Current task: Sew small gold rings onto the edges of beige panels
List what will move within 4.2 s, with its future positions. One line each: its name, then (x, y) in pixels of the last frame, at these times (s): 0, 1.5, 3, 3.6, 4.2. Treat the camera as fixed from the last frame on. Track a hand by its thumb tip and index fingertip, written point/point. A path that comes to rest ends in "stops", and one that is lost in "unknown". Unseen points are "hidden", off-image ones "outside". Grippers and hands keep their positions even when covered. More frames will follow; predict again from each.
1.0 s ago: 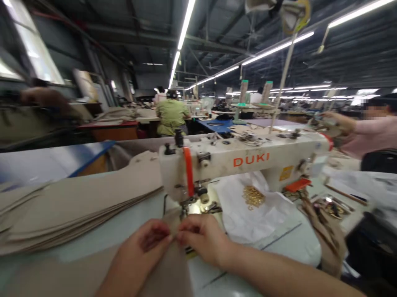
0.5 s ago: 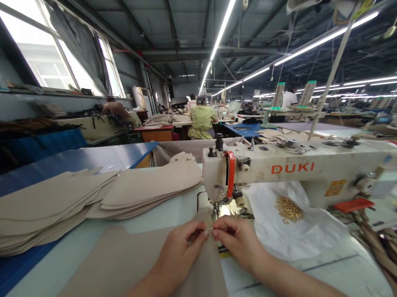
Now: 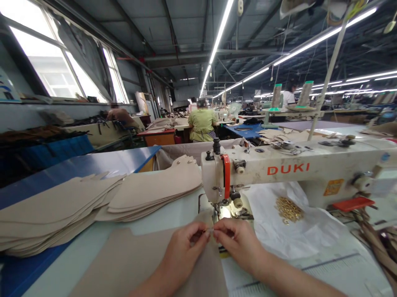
beige fabric panel: (149, 264) (149, 264) (154, 284) (154, 274) (159, 266)
right hand: (216, 233)/(213, 241) (212, 237)/(215, 239) (232, 269)/(229, 264) (215, 272)/(221, 272) (215, 270)/(222, 272)

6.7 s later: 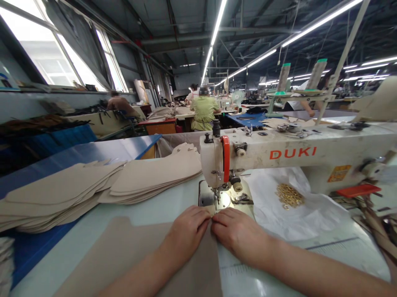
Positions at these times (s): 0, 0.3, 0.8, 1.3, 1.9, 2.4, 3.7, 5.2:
beige fabric panel: (146, 256) (143, 258) (162, 233) (167, 226) (166, 229) (163, 233) (166, 227) (79, 109)
left hand: (208, 220)/(212, 223) (210, 220)/(213, 225) (216, 205)/(221, 209) (216, 200)/(220, 203) (216, 200)/(220, 204) (212, 207)/(220, 203) (211, 209)/(218, 203) (80, 157)/(95, 137)
right hand: (214, 235)/(216, 235) (214, 237)/(216, 236) (221, 221)/(223, 219) (222, 214)/(221, 212) (222, 217)/(220, 213) (222, 224)/(219, 221) (221, 220)/(219, 218) (211, 243)/(202, 237)

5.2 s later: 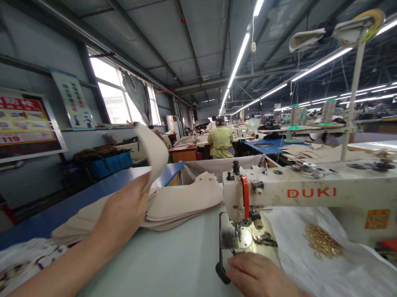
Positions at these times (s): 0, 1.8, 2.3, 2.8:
beige fabric panel: hidden hidden (162, 292) outside

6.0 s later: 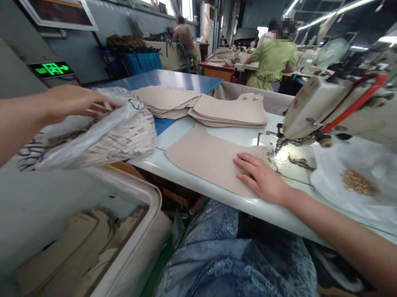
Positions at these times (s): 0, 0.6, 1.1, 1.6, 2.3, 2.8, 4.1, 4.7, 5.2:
small beige fabric tab: hidden hidden (257, 153) (262, 156) (259, 148) (257, 144) (271, 152) stops
right hand: (240, 175)/(234, 161) (239, 172)/(234, 158) (256, 164)/(249, 164) (262, 153)/(261, 158) (355, 182)/(347, 185) (349, 181)/(340, 182) (276, 153)/(277, 149) (274, 153)/(272, 150) (276, 150)/(271, 153)

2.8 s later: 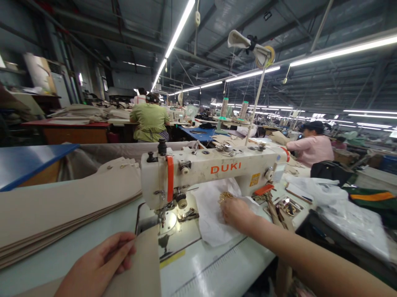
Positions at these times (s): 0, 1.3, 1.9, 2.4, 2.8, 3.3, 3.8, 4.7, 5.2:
small gold ring: hidden (159, 241) (150, 246) (149, 254) (149, 252) (144, 260) (154, 250) (151, 257) (152, 256)
small beige fabric tab: (136, 240) (147, 251) (144, 250) (143, 257) (140, 257) (140, 261) (148, 255) (146, 259) (147, 259)
left hand: (133, 243)/(133, 244) (137, 261)/(142, 268) (138, 258)/(140, 267) (147, 254)/(143, 248) (148, 250)/(148, 250) (141, 262)/(138, 267) (145, 256)/(141, 261) (145, 259)/(143, 256) (145, 260)/(148, 268)
right hand: (228, 213)/(225, 218) (155, 247)/(157, 237) (152, 249)/(148, 248) (145, 254)/(149, 252) (146, 251)/(151, 251) (143, 274)/(145, 263) (156, 252)/(154, 258) (151, 256)/(152, 264) (156, 258)/(152, 267)

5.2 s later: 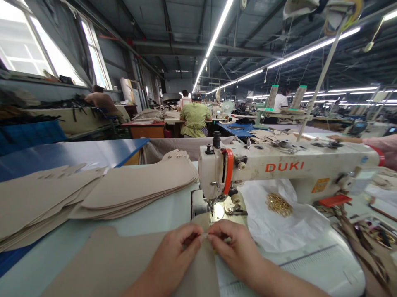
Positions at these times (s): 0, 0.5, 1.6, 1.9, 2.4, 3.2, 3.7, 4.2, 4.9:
beige fabric panel: (133, 264) (136, 276) (136, 295) (141, 284) (144, 277) (145, 276) (141, 280) (159, 252) (160, 245)
small beige fabric tab: (204, 237) (208, 231) (211, 229) hidden hidden hidden hidden hidden hidden
left hand: (203, 238)/(205, 245) (195, 246)/(198, 226) (204, 233)/(207, 242) (204, 232)/(207, 241) (206, 231)/(207, 240) (209, 230)/(210, 239) (208, 234)/(211, 239) (213, 218)/(217, 222) (212, 211)/(215, 214)
right hand: (211, 239)/(208, 245) (216, 235)/(213, 237) (219, 235)/(217, 242) (226, 268)/(222, 266) (213, 263)/(216, 266) (214, 260)/(215, 262) (212, 255)/(212, 252) (218, 238)/(218, 234) (218, 231)/(216, 228)

